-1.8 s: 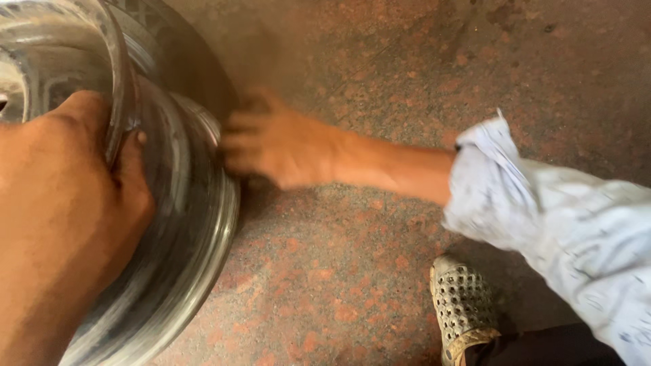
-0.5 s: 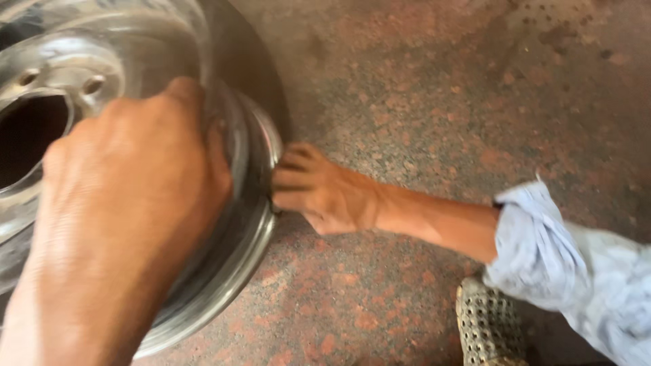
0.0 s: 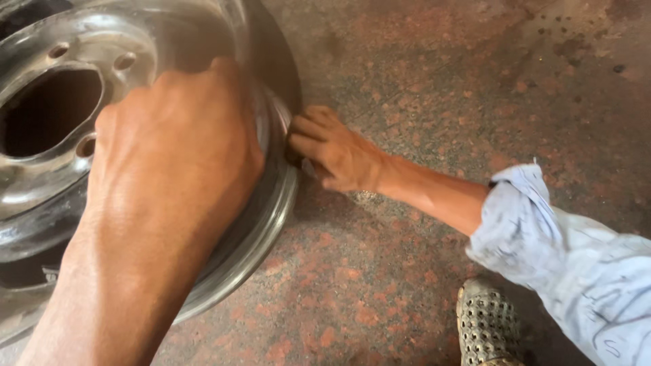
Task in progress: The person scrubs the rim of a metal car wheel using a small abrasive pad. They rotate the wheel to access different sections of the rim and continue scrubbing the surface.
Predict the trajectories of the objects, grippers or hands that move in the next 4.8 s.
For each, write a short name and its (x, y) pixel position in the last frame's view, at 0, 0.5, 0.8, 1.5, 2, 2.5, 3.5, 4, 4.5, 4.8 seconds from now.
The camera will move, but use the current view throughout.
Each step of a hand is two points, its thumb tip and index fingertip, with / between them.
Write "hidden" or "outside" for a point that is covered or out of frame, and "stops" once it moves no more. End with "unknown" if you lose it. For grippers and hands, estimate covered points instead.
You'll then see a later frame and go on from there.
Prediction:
metal car wheel rim: (97, 112) (70, 119) (67, 127) (72, 133) (45, 151) (57, 153) (54, 163) (59, 159) (68, 142) (69, 149)
left hand: (220, 97)/(210, 111) (212, 102)/(208, 110) (215, 108)/(212, 108) (214, 116)/(208, 114) (207, 114)/(207, 108) (218, 114)/(210, 110) (223, 118)/(219, 114) (226, 120)/(216, 118) (218, 115)/(208, 123) (214, 109)/(209, 126)
right hand: (303, 169)/(293, 160) (291, 154)/(288, 155) (301, 149)/(293, 151) (306, 166)/(293, 148) (299, 153)/(296, 150) (297, 178)/(299, 171) (303, 144)/(289, 146) (302, 161)/(294, 161) (300, 143)/(288, 142) (296, 125)/(279, 125)

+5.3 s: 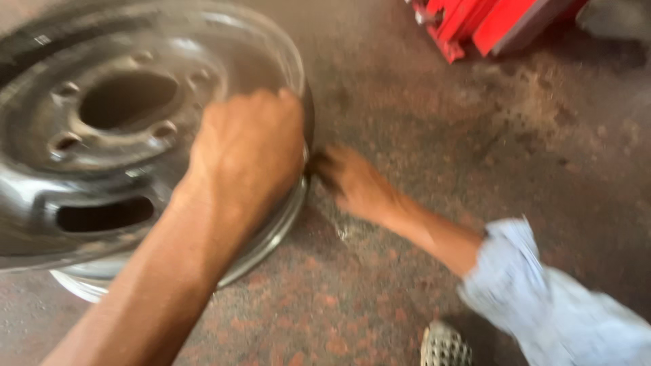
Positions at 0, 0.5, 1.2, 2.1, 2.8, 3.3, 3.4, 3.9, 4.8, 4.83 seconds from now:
metal car wheel rim: (142, 137) (107, 123) (129, 140) (120, 129) (166, 123) (156, 130) (155, 131) (136, 141) (125, 151) (123, 152)
small abrasive pad: hidden (346, 10) (261, 33) (343, 122) (331, 153) (331, 163) (330, 154) (326, 174) (327, 182) (327, 181)
left hand: (278, 131)/(271, 133) (210, 144)/(175, 167) (63, 219)/outside (264, 148)/(214, 145) (261, 158)/(221, 158) (252, 147)/(222, 151) (248, 149)/(223, 154) (247, 155)/(224, 151) (237, 142)/(223, 133) (236, 143)/(224, 134)
right hand: (324, 180)/(304, 170) (331, 17)/(322, 24) (250, 37)/(243, 42) (339, 130)/(328, 115) (332, 168)/(317, 166) (329, 184)/(315, 187) (332, 178)/(318, 178) (310, 204)/(298, 207) (314, 192)/(314, 185) (313, 193)/(312, 186)

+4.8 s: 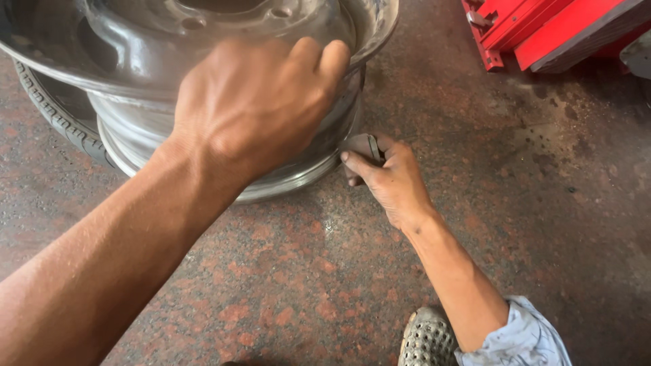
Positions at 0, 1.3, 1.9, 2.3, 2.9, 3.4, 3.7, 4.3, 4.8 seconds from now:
metal car wheel rim: (198, 51) (224, 74) (224, 82) (226, 83) (226, 80) (227, 60) (226, 56) (240, 51) (245, 40)
small abrasive pad: (361, 150) (344, 159) (350, 153) (353, 150) (330, 162) (336, 171) (391, 116) (368, 96) (367, 137)
left hand: (309, 77)/(298, 65) (275, 72)/(253, 77) (272, 82)/(254, 79) (268, 81)/(254, 78) (263, 82)/(253, 73) (278, 73)/(232, 85) (261, 87)/(215, 103) (281, 108)/(230, 111) (279, 106)/(230, 115)
right hand: (345, 159)/(344, 152) (308, 187)/(300, 181) (316, 179)/(308, 178) (322, 174)/(317, 177) (302, 197)/(289, 191) (348, 168)/(334, 162) (383, 120)/(379, 108) (353, 106)/(349, 103) (352, 120)/(351, 115)

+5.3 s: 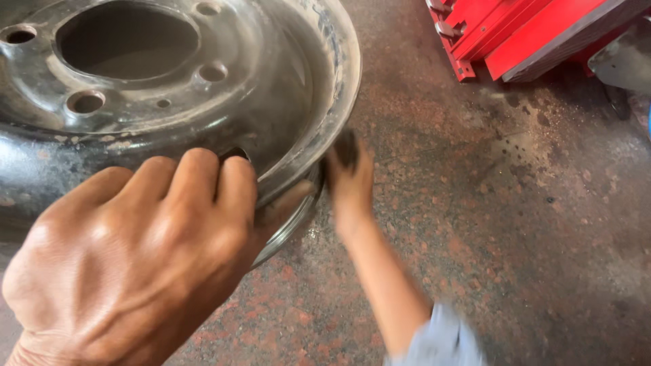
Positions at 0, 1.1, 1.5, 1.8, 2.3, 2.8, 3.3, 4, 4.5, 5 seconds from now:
metal car wheel rim: (158, 107) (238, 91) (238, 88) (243, 93) (244, 99) (241, 103) (236, 112) (234, 100) (229, 102) (225, 98)
small abrasive pad: (344, 148) (336, 179) (346, 157) (316, 217) (319, 216) (322, 216) (325, 216) (317, 218) (311, 220) (330, 209)
left hand: (261, 201)/(188, 212) (267, 191)/(213, 203) (250, 194)/(199, 209) (266, 189)/(220, 198) (267, 188)/(216, 200) (273, 190)/(215, 205) (275, 194)/(220, 199) (287, 191)/(223, 207) (290, 186)/(222, 205) (301, 172)/(217, 191)
right hand: (325, 144)/(327, 134) (336, 179)/(326, 163) (352, 165)/(335, 134) (291, 240)/(327, 182) (314, 211)/(338, 160) (332, 177)/(338, 138) (317, 228)/(333, 173) (332, 191)/(342, 142) (308, 247)/(329, 188) (300, 201)/(328, 158)

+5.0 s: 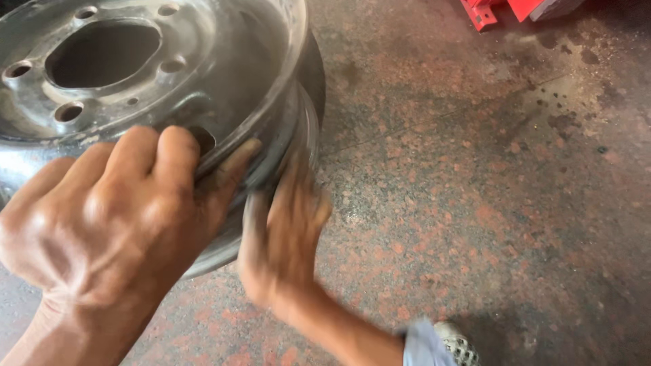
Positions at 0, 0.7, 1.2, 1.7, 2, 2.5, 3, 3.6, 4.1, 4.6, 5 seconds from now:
metal car wheel rim: (142, 102) (125, 121) (124, 111) (151, 106) (149, 106) (88, 109) (108, 106) (103, 131) (114, 113) (66, 129) (113, 134)
small abrasive pad: (304, 188) (334, 176) (321, 176) (333, 126) (322, 179) (329, 130) (317, 90) (260, 16) (274, 95) (362, 134) (290, 215)
left hand: (240, 156)/(159, 184) (238, 151)/(151, 193) (238, 159)/(154, 205) (241, 168)/(164, 194) (239, 167)/(170, 190) (219, 177)/(167, 174) (163, 176)/(141, 195) (22, 225)/outside outside (237, 157)/(185, 155) (244, 160)/(188, 179)
right hand: (264, 184)/(297, 139) (315, 171)/(316, 164) (307, 159)/(305, 154) (323, 129)/(318, 126) (315, 167)/(313, 157) (313, 125)/(333, 116) (301, 89)/(322, 80) (245, 11)/(247, 19) (266, 85)/(260, 108) (361, 121)/(358, 119) (279, 212)/(283, 206)

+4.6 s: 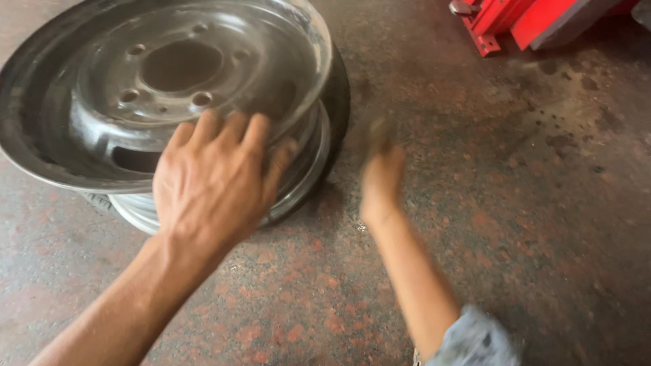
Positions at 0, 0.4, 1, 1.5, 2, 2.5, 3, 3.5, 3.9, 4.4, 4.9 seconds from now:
metal car wheel rim: (173, 107) (203, 114) (210, 109) (204, 112) (176, 136) (192, 127) (191, 126) (186, 122) (177, 122) (178, 113) (193, 121)
small abrasive pad: (380, 135) (314, 201) (343, 152) (344, 148) (331, 184) hidden hidden hidden hidden hidden (335, 150)
left hand: (287, 139)/(245, 136) (291, 142)/(246, 154) (284, 145)/(239, 176) (276, 144)/(240, 177) (287, 131)/(243, 169) (267, 126)/(251, 160) (272, 126)/(245, 162) (261, 125)/(240, 166) (252, 121)/(237, 163) (254, 122)/(238, 165) (255, 132)/(240, 172)
right hand: (382, 122)/(378, 123) (305, 197)/(308, 194) (328, 151)/(337, 150) (330, 149)/(341, 146) (329, 195)/(326, 180) (324, 216)/(327, 168) (321, 203)/(329, 148) (325, 195)/(327, 143) (304, 213)/(310, 160) (282, 225)/(315, 181) (331, 197)/(335, 140)

